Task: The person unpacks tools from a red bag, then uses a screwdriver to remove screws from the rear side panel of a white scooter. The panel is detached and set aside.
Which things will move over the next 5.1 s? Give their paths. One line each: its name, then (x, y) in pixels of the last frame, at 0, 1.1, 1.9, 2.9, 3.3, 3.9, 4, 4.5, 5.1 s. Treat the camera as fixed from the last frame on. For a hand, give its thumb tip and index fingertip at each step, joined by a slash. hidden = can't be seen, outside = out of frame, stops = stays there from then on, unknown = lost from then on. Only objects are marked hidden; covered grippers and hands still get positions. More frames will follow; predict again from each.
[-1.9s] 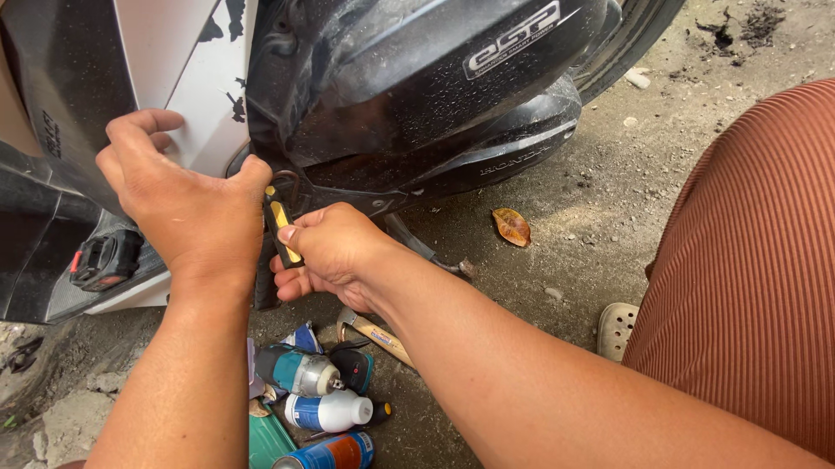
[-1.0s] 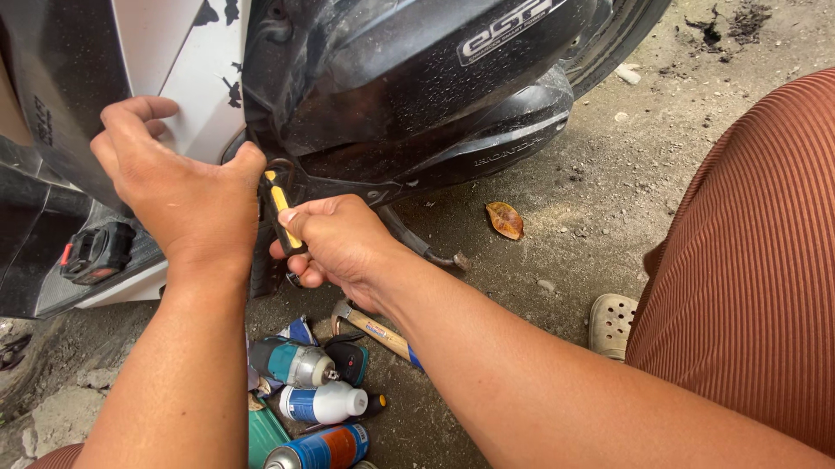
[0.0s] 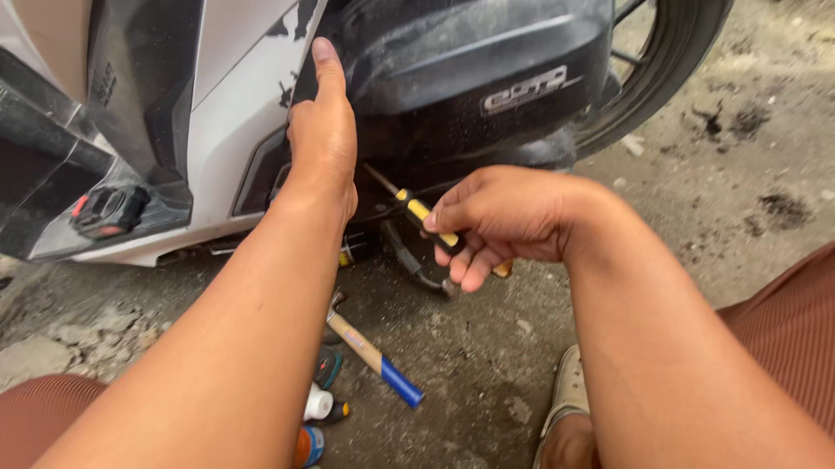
black and yellow screwdriver: (415, 207) (427, 211) (387, 173) (333, 206) (341, 175) (334, 172) (338, 170) (334, 180) (332, 184)
left hand: (319, 56)/(313, 106) (353, 32)/(322, 72) (320, 50)/(326, 87) (324, 124)/(268, 88) (321, 129)/(270, 90) (319, 121)/(267, 82) (319, 122)/(267, 81) (327, 111)/(270, 73) (327, 115)/(272, 74)
right hand: (431, 221)/(430, 242) (445, 222)/(449, 248) (401, 191)/(405, 209) (330, 190)/(327, 213) (341, 174)/(333, 198) (333, 164)/(327, 191) (334, 164)/(323, 192) (324, 181)/(321, 208) (319, 183)/(315, 211)

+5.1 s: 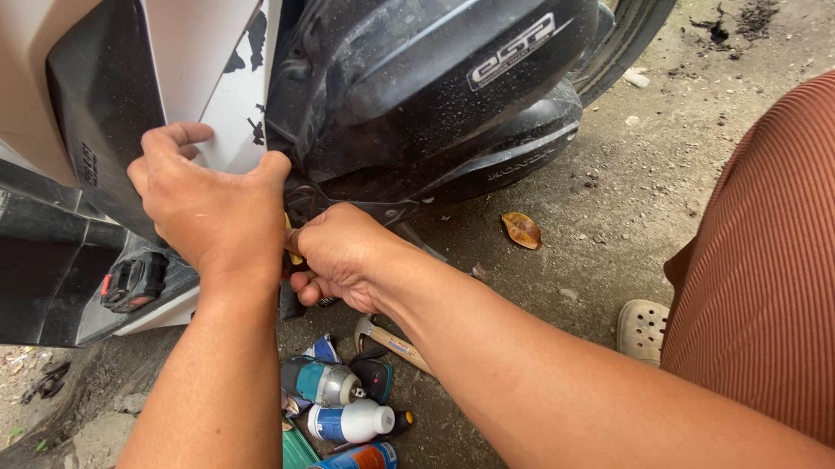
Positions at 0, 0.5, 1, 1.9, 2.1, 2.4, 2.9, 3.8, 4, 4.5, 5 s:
black and yellow screwdriver: (288, 228) (292, 224) (318, 263) (292, 226) (293, 227) (295, 226) (293, 225) (391, 248) (395, 244) (276, 120) (259, 114)
left hand: (266, 161)/(196, 136) (265, 160)/(192, 134) (262, 159)/(190, 135) (257, 164)/(186, 136) (257, 161)/(187, 137) (257, 162)/(184, 136) (258, 161)/(187, 136) (248, 209)/(262, 198) (249, 208)/(270, 203) (253, 227)/(273, 228) (248, 243)/(289, 229)
right hand: (275, 230)/(277, 259) (295, 239)/(299, 262) (324, 274)/(339, 291) (299, 243)/(295, 256) (299, 241)/(294, 255) (306, 242)/(306, 258) (301, 241)/(289, 255) (413, 255)/(420, 274) (422, 259)/(421, 274) (249, 164)/(276, 179) (225, 138)/(257, 145)

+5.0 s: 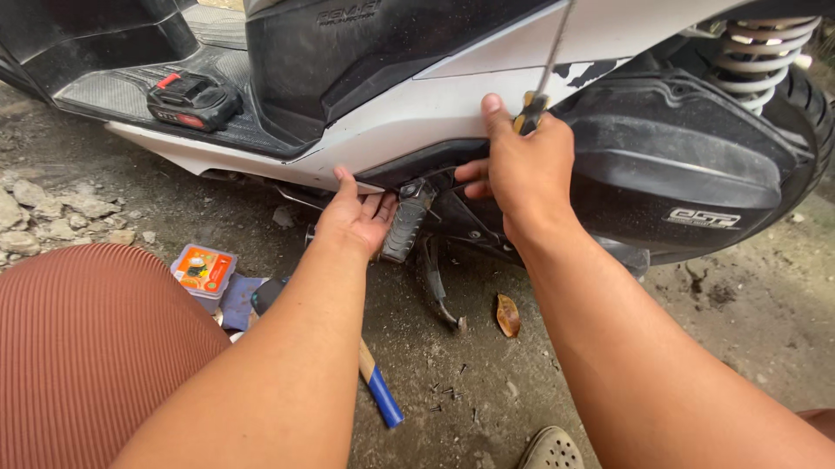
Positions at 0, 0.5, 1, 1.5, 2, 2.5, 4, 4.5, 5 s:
black and yellow screwdriver: (534, 104) (588, 98) (597, 74) (583, 96) (571, 139) (603, 218) (670, 158) (649, 151) (604, 125)
left hand: (339, 161)/(368, 176) (331, 175)/(365, 178) (349, 114)/(361, 144) (423, 129)/(405, 115) (501, 148)/(511, 150) (499, 148)/(477, 120) (521, 113)/(524, 158) (511, 121)/(521, 142) (499, 119)/(490, 118)
right hand: (496, 98)/(495, 118) (533, 82)/(529, 99) (540, 59)/(539, 86) (517, 96)/(523, 90) (520, 122)/(511, 115) (617, 240)/(595, 250) (683, 160)/(676, 143) (667, 153)/(646, 148) (627, 127)/(603, 131)

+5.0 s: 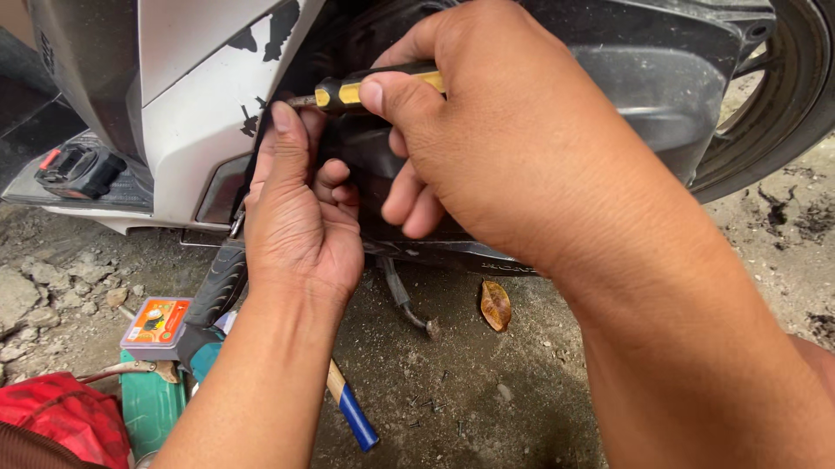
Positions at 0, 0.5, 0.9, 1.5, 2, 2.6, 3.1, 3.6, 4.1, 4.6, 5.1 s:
black and yellow screwdriver: (347, 92) (346, 63) (337, 50) (356, 53) (306, 56) (307, 75) (336, 46) (344, 59) (338, 45) (341, 59) (360, 62)
left hand: (275, 111)/(298, 104) (285, 93)/(318, 92) (302, 53)/(325, 69) (310, 61)/(325, 53) (321, 63)/(343, 60) (308, 77)/(329, 74) (302, 84)/(323, 60) (292, 114)/(309, 84) (297, 94)/(315, 81) (299, 83)/(322, 71) (305, 78)/(321, 65)
right hand: (370, 87)/(369, 95) (369, 53)/(354, 42) (372, 38)/(391, 60) outside/(456, 54) (327, 54)/(322, 4) (326, 49)/outside (382, 25)/outside (394, 66)/(375, 9) (386, 1)/outside (364, 25)/outside outside

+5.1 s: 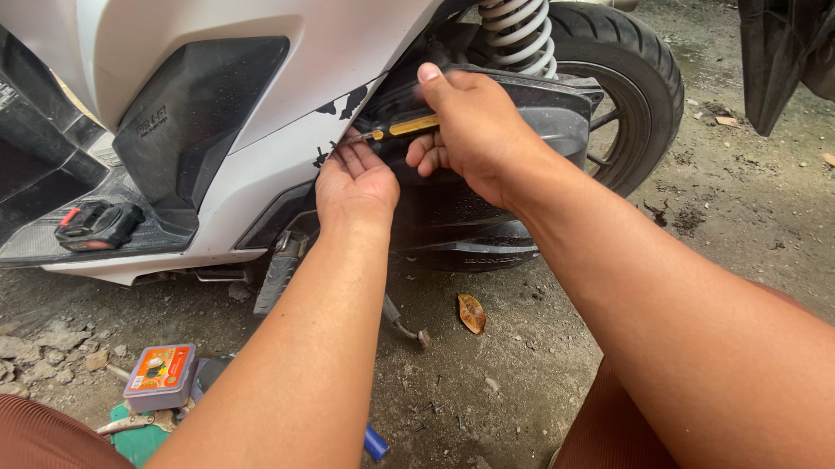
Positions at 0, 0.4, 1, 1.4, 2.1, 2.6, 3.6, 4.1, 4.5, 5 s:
black and yellow screwdriver: (395, 128) (388, 133) (407, 133) (401, 145) (423, 129) (425, 131) (407, 133) (370, 137) (389, 126) (373, 126)
left hand: (327, 144)/(338, 135) (328, 149)/(334, 137) (334, 158)/(337, 146) (349, 144)/(328, 144) (296, 151)/(325, 151) (294, 146)/(329, 148) (301, 149)/(311, 151) (305, 153)/(312, 151) (320, 147)/(318, 141) (325, 137)/(320, 138)
right hand: (422, 67)/(409, 92) (403, 133)/(381, 125) (429, 134)/(427, 108) (421, 125)/(435, 112) (445, 149)/(438, 108) (435, 153)/(424, 119) (439, 156)/(415, 119) (389, 129)/(401, 145) (409, 128)/(391, 94) (400, 119)/(404, 97)

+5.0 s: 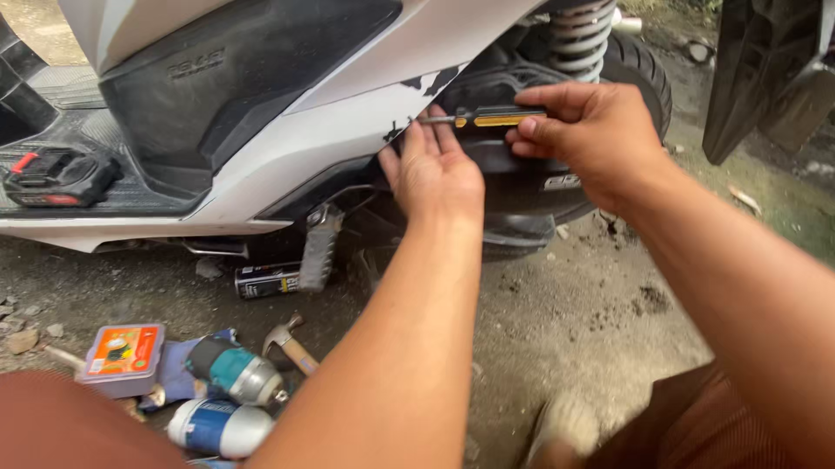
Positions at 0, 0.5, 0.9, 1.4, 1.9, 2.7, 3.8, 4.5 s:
black and yellow screwdriver: (478, 120) (482, 113) (484, 117) (490, 101) (482, 104) (493, 120) (492, 131) (487, 120)
left hand: (407, 123)/(385, 122) (409, 127)/(387, 123) (408, 118)/(385, 121) (395, 119)/(389, 109) (390, 115)/(389, 109) (410, 123)/(397, 121) stops
right hand: (517, 118)/(512, 98) (538, 107)/(534, 93) (544, 80)/(536, 92) (530, 109)/(542, 89) (549, 70)/(535, 89) (537, 98)/(538, 102) (547, 105)/(543, 117) (544, 106)/(542, 98)

